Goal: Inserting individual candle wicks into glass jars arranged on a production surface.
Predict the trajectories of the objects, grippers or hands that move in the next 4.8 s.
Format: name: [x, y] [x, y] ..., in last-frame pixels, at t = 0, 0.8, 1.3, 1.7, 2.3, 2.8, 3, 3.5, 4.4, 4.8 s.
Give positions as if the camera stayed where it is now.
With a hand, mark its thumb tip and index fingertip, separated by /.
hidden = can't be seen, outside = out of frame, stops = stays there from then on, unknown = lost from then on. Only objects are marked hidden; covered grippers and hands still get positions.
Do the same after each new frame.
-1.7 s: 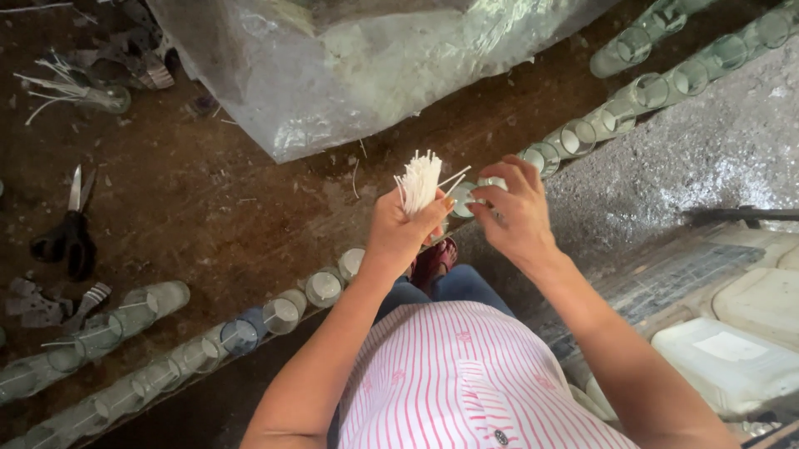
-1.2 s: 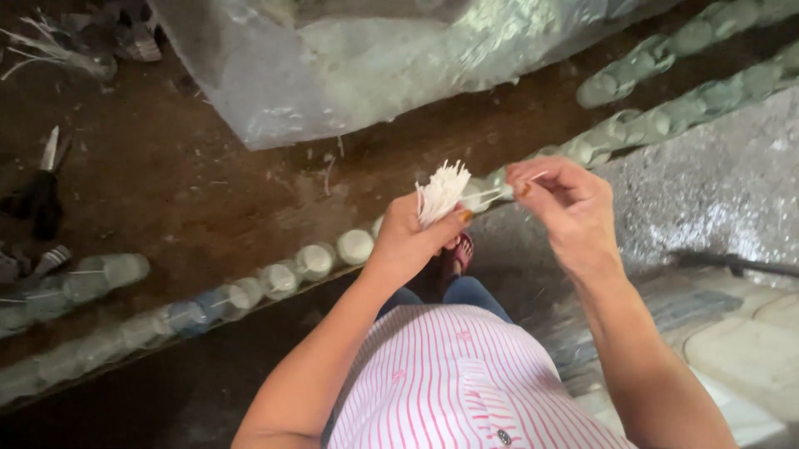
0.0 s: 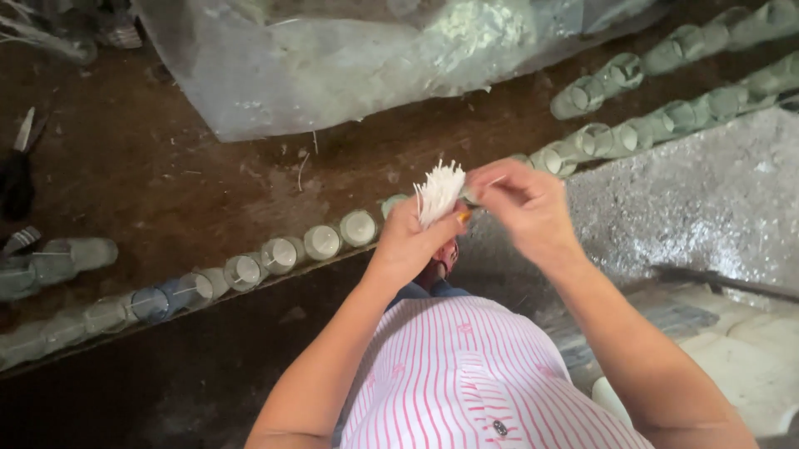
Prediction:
bundle of white candle wicks: [438, 195] [455, 174] [438, 162] [428, 165] [444, 172] [538, 169] [521, 171] [480, 174] [523, 160] [528, 158]
white candle wick: [484, 186] [484, 208] [519, 197] [487, 191] hidden hidden hidden hidden hidden hidden
white candle wick: hidden hidden hidden hidden hidden [577, 166] [610, 151] [524, 172] hidden hidden
white candle wick: hidden hidden hidden hidden hidden hidden hidden [507, 159] [600, 138] [563, 160]
left hand: [463, 219]/[460, 220] [481, 199]/[473, 193] [469, 182]/[468, 180] [459, 186]/[458, 184] [471, 197]/[469, 197] [566, 203]/[556, 206] [549, 190]/[545, 194] [513, 187]/[513, 190] [548, 177]/[544, 179] [553, 177]/[550, 176]
right hand: [474, 191]/[473, 185] [489, 213]/[481, 210] [505, 199]/[505, 195] [481, 178]/[486, 182] [503, 187]/[494, 172] [574, 174]/[577, 169] [619, 145]/[621, 142] [525, 167]/[527, 167] [601, 133]/[605, 134] [565, 154]/[567, 157]

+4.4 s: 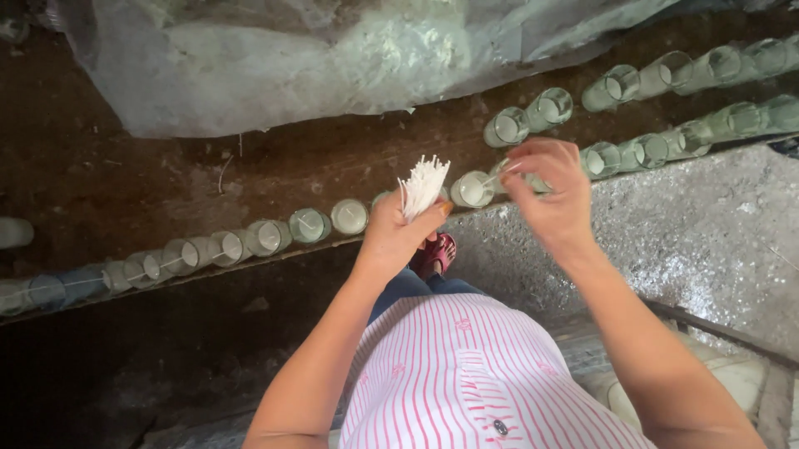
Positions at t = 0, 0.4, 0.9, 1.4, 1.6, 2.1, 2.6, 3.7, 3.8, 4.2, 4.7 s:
bundle of white candle wicks: [423, 188] [428, 187] [473, 194] [476, 184] [465, 183] [473, 185] [510, 179] [544, 169] [557, 160] [560, 169] [576, 170]
white candle wick: [497, 176] [478, 190] hidden hidden hidden hidden hidden hidden hidden hidden hidden
white candle wick: hidden hidden hidden hidden hidden hidden hidden [609, 165] [666, 145] [617, 161] hidden
left hand: [445, 209]/[443, 210] [450, 210]/[449, 207] [498, 230]/[491, 229] [495, 210]/[492, 211] [484, 206]/[478, 212] [492, 208]/[482, 222] [523, 203]/[516, 201] [566, 196]/[557, 200] [580, 188]/[575, 190] [587, 188]/[581, 186] [613, 193]/[606, 193]
right hand: [499, 171]/[503, 172] [480, 185]/[482, 188] [490, 203]/[493, 192] [555, 176]/[558, 174] [548, 167]/[550, 171] [519, 172]/[529, 162] [592, 170]/[600, 172] [600, 167]/[602, 167] [665, 142]/[668, 148] [618, 157]/[623, 159] [607, 170]/[605, 164]

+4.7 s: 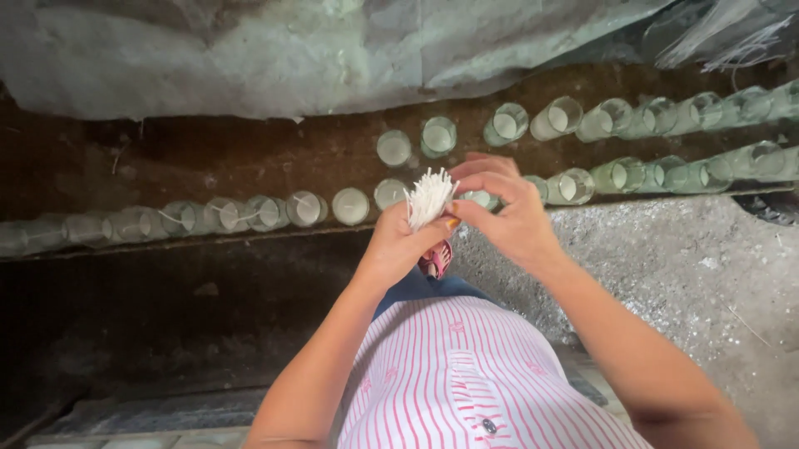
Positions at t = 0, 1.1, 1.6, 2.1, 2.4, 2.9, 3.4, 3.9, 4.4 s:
bundle of white candle wicks: [428, 200] [349, 175] [393, 147] [381, 130] [392, 137] [469, 140] [477, 147] [432, 142] [455, 113]
white candle wick: hidden hidden [422, 150] [445, 130] stops
white candle wick: hidden hidden hidden hidden hidden hidden [528, 153] [529, 115] [514, 148]
left hand: [459, 228]/[456, 227] [376, 190]/[377, 191] [422, 170]/[418, 174] [409, 149]/[408, 157] [417, 159]/[417, 163] [492, 163]/[484, 167] [513, 163]/[509, 171] [461, 157]/[461, 164] [484, 128]/[484, 137]
right hand: [450, 204]/[450, 198] [401, 144]/[396, 133] [424, 146]/[422, 137] [447, 120]/[444, 117] [447, 126]/[444, 113] [498, 149]/[500, 140] [533, 154]/[529, 148] [537, 109]/[536, 107] [520, 125]/[514, 120]

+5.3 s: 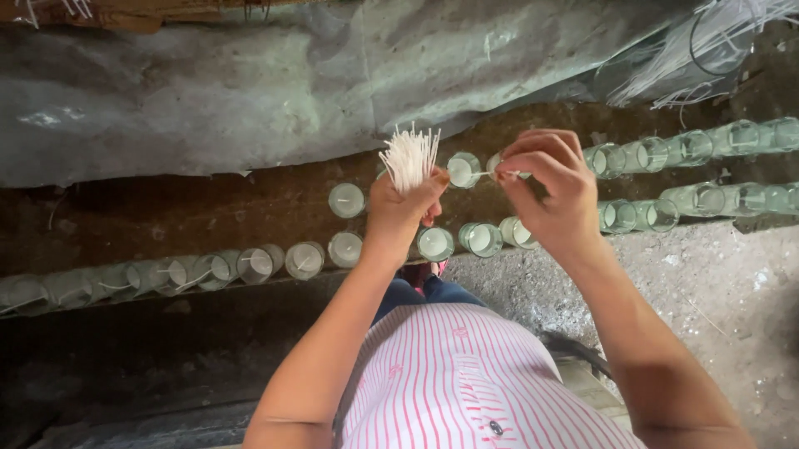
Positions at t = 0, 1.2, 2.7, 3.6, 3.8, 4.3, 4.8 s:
bundle of white candle wicks: [409, 161] [478, 195] [441, 201] [451, 205] [451, 207] [501, 227] [513, 233]
white candle wick: [494, 173] hidden [464, 169] stops
white candle wick: hidden [516, 195] [501, 248] [498, 238] [490, 239] hidden hidden
white candle wick: hidden hidden hidden hidden hidden [528, 228] [554, 242]
left hand: [444, 176]/[439, 182] [497, 225]/[490, 223] [478, 220]/[472, 215] [469, 231]/[469, 222] [467, 233]/[467, 228] [516, 255]/[512, 253] [525, 260]/[522, 264]
right hand: [501, 168]/[497, 169] [508, 210]/[513, 209] [517, 253]/[510, 247] [486, 236]/[489, 238] [481, 236]/[484, 236] [515, 241]/[523, 236] [549, 254]/[552, 240]

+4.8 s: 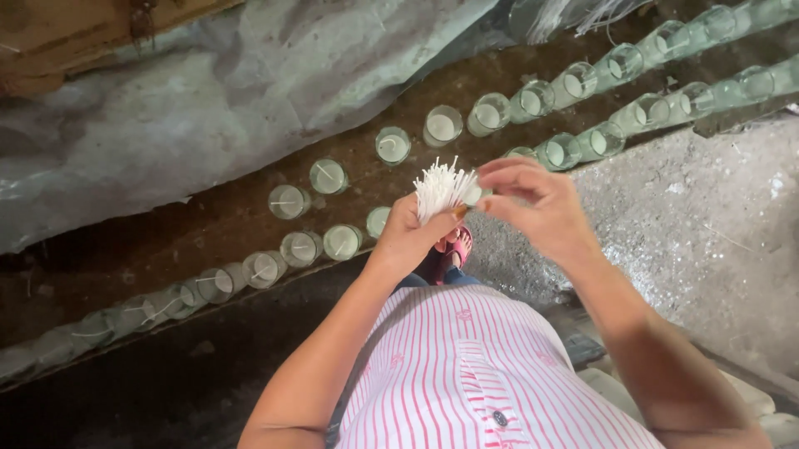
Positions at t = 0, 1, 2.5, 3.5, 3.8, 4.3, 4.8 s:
bundle of white candle wicks: [441, 192] [425, 187] [503, 200] [471, 184] [426, 178] [409, 169] [451, 135]
white candle wick: hidden hidden hidden [508, 168] [477, 125] [440, 124] hidden
left hand: [459, 216]/[457, 221] [442, 209]/[440, 212] [523, 216]/[520, 217] [495, 198]/[491, 208] [451, 188]/[455, 197] [439, 178]/[439, 182] [479, 151]/[479, 162]
right hand: [477, 204]/[479, 189] [475, 190]/[477, 190] [550, 194]/[553, 189] [510, 170]/[506, 149] [486, 116]/[486, 114] [437, 118]/[441, 121] [480, 137]/[477, 130]

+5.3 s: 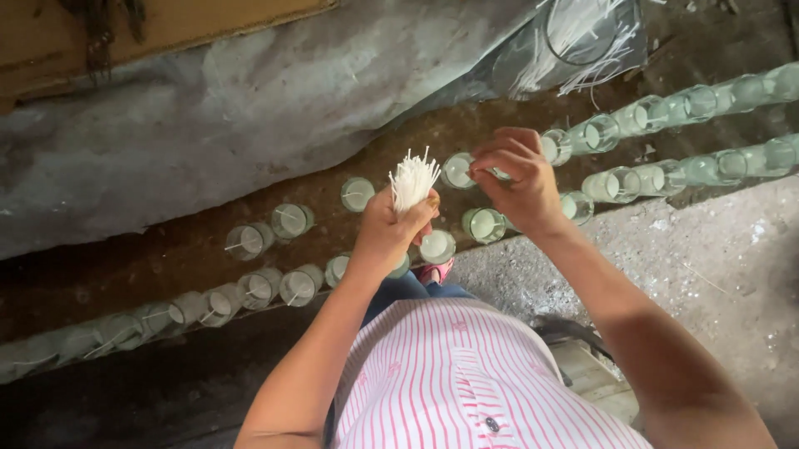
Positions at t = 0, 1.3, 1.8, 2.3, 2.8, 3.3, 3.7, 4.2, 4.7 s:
bundle of white candle wicks: [412, 183] [460, 196] [449, 204] [452, 200] [451, 173] [457, 174] [453, 172] [476, 184] [517, 191]
white candle wick: hidden [552, 158] [514, 161] [522, 152] [495, 177] [534, 181] [522, 159] [506, 154] hidden
left hand: [436, 203]/[436, 203] [487, 214]/[482, 220] [472, 220]/[471, 221] [475, 218]/[474, 219] [481, 188]/[478, 195] [488, 187]/[489, 196] [484, 185]/[478, 196] [502, 207]/[496, 212] [540, 219]/[535, 220]
right hand: [472, 169]/[473, 167] [547, 155]/[551, 156] [520, 154]/[525, 162] [510, 161]/[513, 164] [510, 167]/[504, 176] [530, 198]/[535, 183] [530, 153]/[534, 152] [503, 154]/[510, 152] [536, 203]/[542, 194]

